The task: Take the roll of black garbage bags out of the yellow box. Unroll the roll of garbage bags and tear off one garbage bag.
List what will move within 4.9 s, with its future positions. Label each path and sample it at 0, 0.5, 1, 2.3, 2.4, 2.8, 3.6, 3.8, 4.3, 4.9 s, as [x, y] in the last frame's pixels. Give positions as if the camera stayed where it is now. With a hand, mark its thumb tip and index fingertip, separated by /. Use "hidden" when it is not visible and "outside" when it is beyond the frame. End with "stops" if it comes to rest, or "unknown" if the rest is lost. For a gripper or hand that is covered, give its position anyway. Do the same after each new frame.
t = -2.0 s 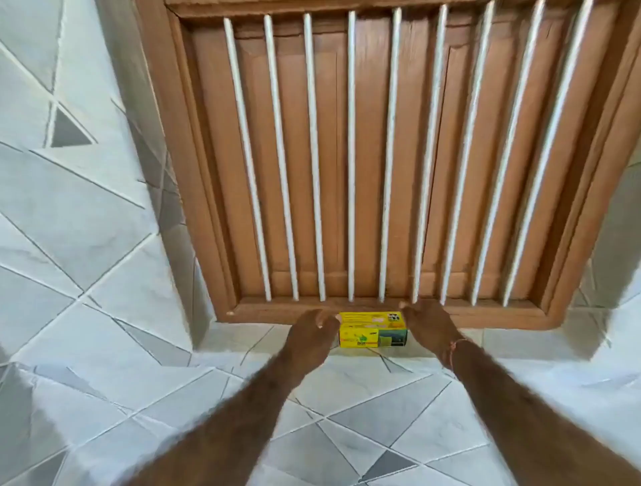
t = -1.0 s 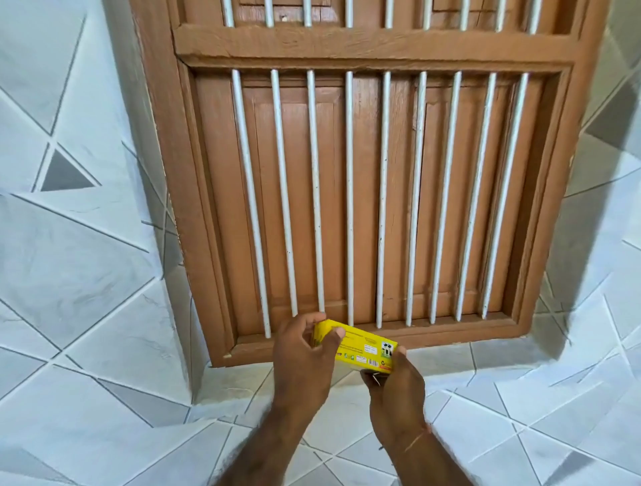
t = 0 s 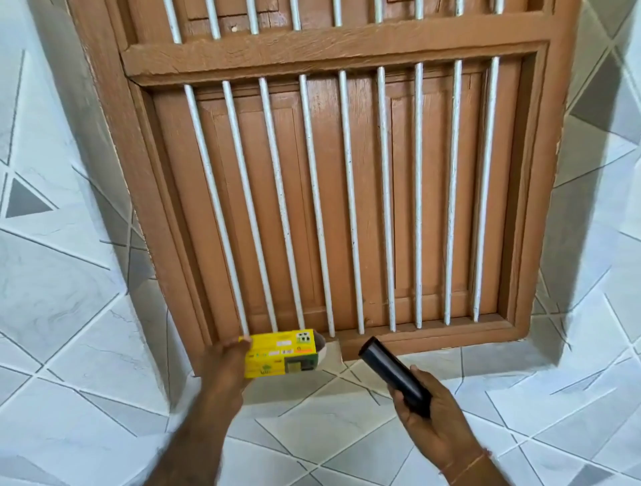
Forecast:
yellow cardboard box: [281, 353] [301, 364] [264, 383] stops
roll of black garbage bags: [396, 376] [394, 383] [335, 379] [361, 423] [370, 423] [381, 419] [380, 407] [370, 410] [356, 416] [351, 413]
black garbage bag: hidden hidden hidden [299, 448] [304, 438] [269, 450] [292, 432] [287, 440] stops
left hand: [254, 334]/[253, 341] [273, 349]/[276, 352] [332, 371]/[336, 372] [310, 403]/[302, 416] [296, 399]/[288, 408] [240, 418]/[218, 427] [300, 405]/[292, 412] [294, 410]/[290, 415] [324, 385]/[321, 391] [324, 365]/[319, 384]
right hand: [406, 369]/[401, 369] [408, 369]/[405, 373] [360, 349]/[339, 361] [329, 401]/[314, 394] [341, 402]/[327, 401] [352, 407]/[339, 394] [355, 385]/[342, 381] [348, 384]/[332, 385] [336, 391]/[324, 370] [331, 387]/[322, 367]

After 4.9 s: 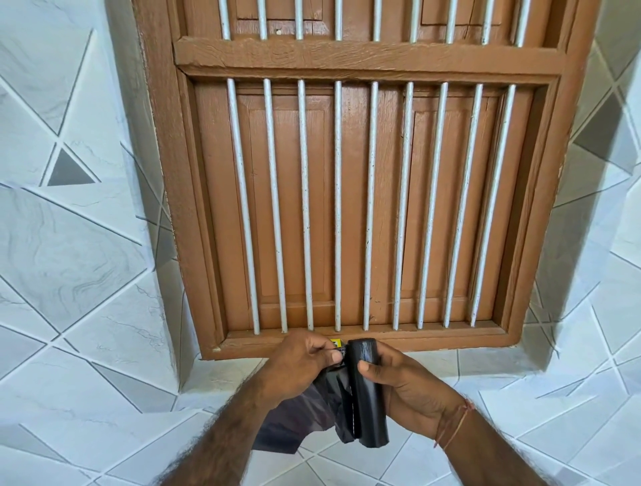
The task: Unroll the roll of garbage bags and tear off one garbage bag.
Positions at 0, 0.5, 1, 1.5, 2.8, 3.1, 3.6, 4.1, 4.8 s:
roll of black garbage bags: [368, 393] [361, 377] [362, 378] [353, 371] [349, 378] [352, 376] [354, 374] [352, 366] [349, 366]
black garbage bag: [306, 413] [304, 405] [303, 404] [297, 400] [288, 402] [296, 408] [303, 411] stops
left hand: [341, 350]/[336, 366] [347, 354]/[344, 359] [334, 370]/[325, 377] [323, 360]/[320, 368] [310, 374]/[300, 380] [330, 364]/[328, 371] [333, 354]/[328, 365] [330, 345]/[331, 354] [326, 350]/[329, 358]
right hand: [351, 367]/[339, 351] [347, 352]/[339, 336] [349, 352]/[341, 338] [346, 344]/[335, 332] [342, 351]/[327, 339] [342, 344]/[326, 340] [345, 340]/[334, 336] [343, 332]/[337, 326] [340, 333]/[337, 328]

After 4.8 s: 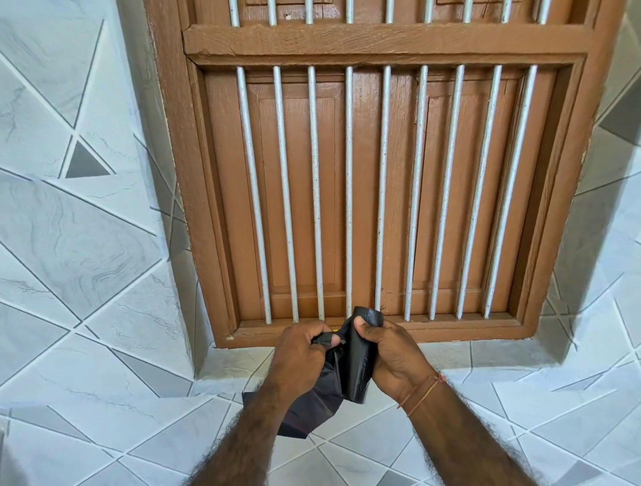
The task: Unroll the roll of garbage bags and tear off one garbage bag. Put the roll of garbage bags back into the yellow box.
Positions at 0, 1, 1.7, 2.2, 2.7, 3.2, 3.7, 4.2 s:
yellow cardboard box: hidden [338, 338] [359, 339] [344, 337] [348, 330] [356, 329] [362, 329] [366, 325]
roll of black garbage bags: [361, 356] [423, 363] [391, 310] [384, 326] hidden hidden hidden hidden
black garbage bag: [316, 401] [310, 400] [320, 406] [314, 404] [318, 405] [321, 405] [329, 407] [332, 404]
left hand: [337, 340]/[340, 348] [339, 355]/[358, 334] [356, 361]/[357, 314] [349, 359]/[344, 311] [357, 354]/[346, 295] [370, 350]/[363, 311] [374, 346]/[365, 299] [377, 342]/[358, 288]
right hand: [351, 322]/[348, 318] [426, 334]/[425, 330] [413, 289]/[412, 281] [404, 302]/[399, 296] [367, 327]/[374, 304] [377, 317]/[369, 306] [370, 317]/[368, 324] [378, 318]/[374, 316]

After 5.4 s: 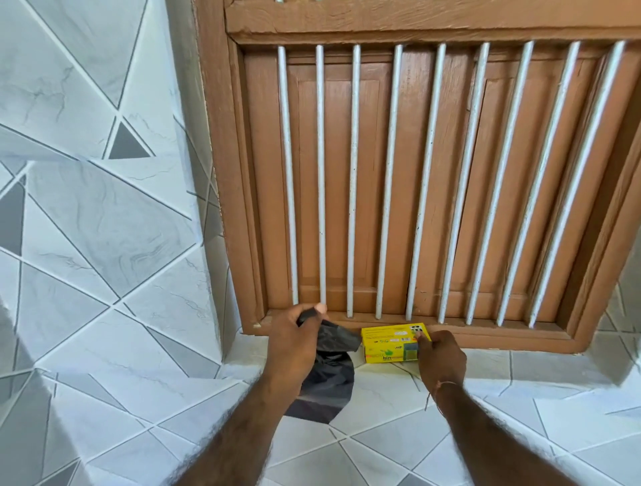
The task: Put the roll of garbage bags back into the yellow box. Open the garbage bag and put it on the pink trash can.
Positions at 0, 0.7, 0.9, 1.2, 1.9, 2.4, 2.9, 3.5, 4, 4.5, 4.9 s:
black garbage bag: [325, 373] [318, 343] [320, 350] [325, 484] outside hidden hidden hidden hidden hidden hidden
left hand: [323, 303]/[330, 305] [302, 236]/[322, 246] [284, 183]/[314, 196] [202, 223]/[216, 238] outside unknown
right hand: [420, 332]/[426, 341] [285, 435]/[296, 413] outside/[303, 485] outside outside unknown

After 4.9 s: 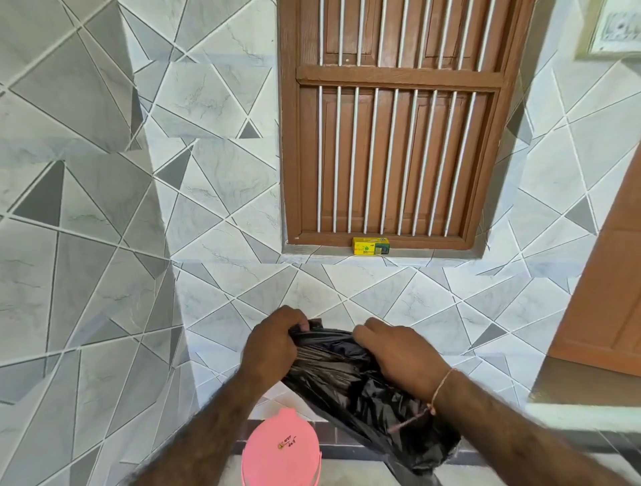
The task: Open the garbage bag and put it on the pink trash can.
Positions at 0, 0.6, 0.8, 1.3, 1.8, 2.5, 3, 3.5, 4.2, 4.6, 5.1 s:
black garbage bag: [359, 393] [373, 380] [367, 376] [346, 368] [362, 375] [356, 396] [345, 322] [352, 483] [293, 407] [258, 401] [241, 370]
left hand: [284, 337]/[306, 331] [304, 355]/[295, 342] [274, 365]/[277, 346] [270, 355]/[257, 335] [260, 351]/[259, 365] [255, 369]/[250, 364] [252, 363]/[253, 355] [269, 440]/[263, 434] [218, 406]/[208, 388] [188, 419]/[187, 411] [179, 382]/[180, 365]
right hand: [365, 350]/[359, 342] [455, 355]/[442, 341] [445, 375]/[443, 351] [411, 363]/[423, 371] [433, 365]/[448, 366] [427, 380]/[436, 382] [433, 356]/[436, 353] [416, 446]/[424, 443] [361, 387]/[367, 386] [314, 385]/[317, 385] [293, 358]/[304, 359]

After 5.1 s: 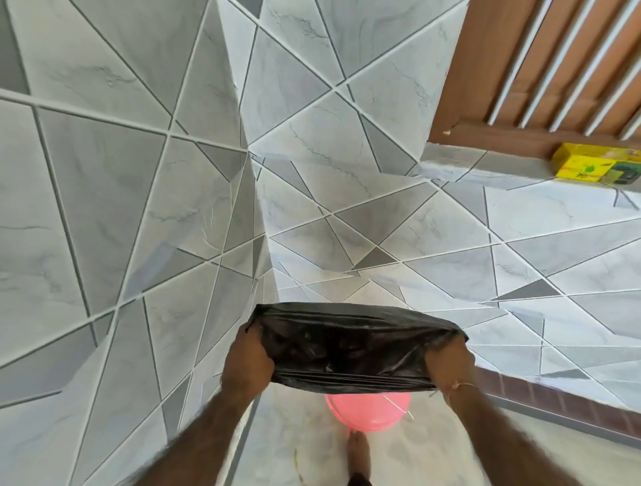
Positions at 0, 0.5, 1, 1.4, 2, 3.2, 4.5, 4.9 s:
black garbage bag: [354, 348] [341, 357] [374, 351] [386, 354] [367, 362] [368, 375] [369, 382] [367, 387]
left hand: [271, 349]/[271, 324] [269, 362]/[271, 357] [342, 343]/[334, 324] [370, 356]/[374, 340] [344, 356]/[336, 345] [334, 353]/[342, 341] [321, 366]/[332, 365] [322, 377]/[329, 374]
right hand: [432, 346]/[446, 346] [403, 359]/[399, 346] [411, 351]/[411, 345] [412, 349]/[410, 345] [405, 369]/[407, 363] [408, 352]/[404, 350] [415, 396]/[413, 395] [409, 415]/[410, 415]

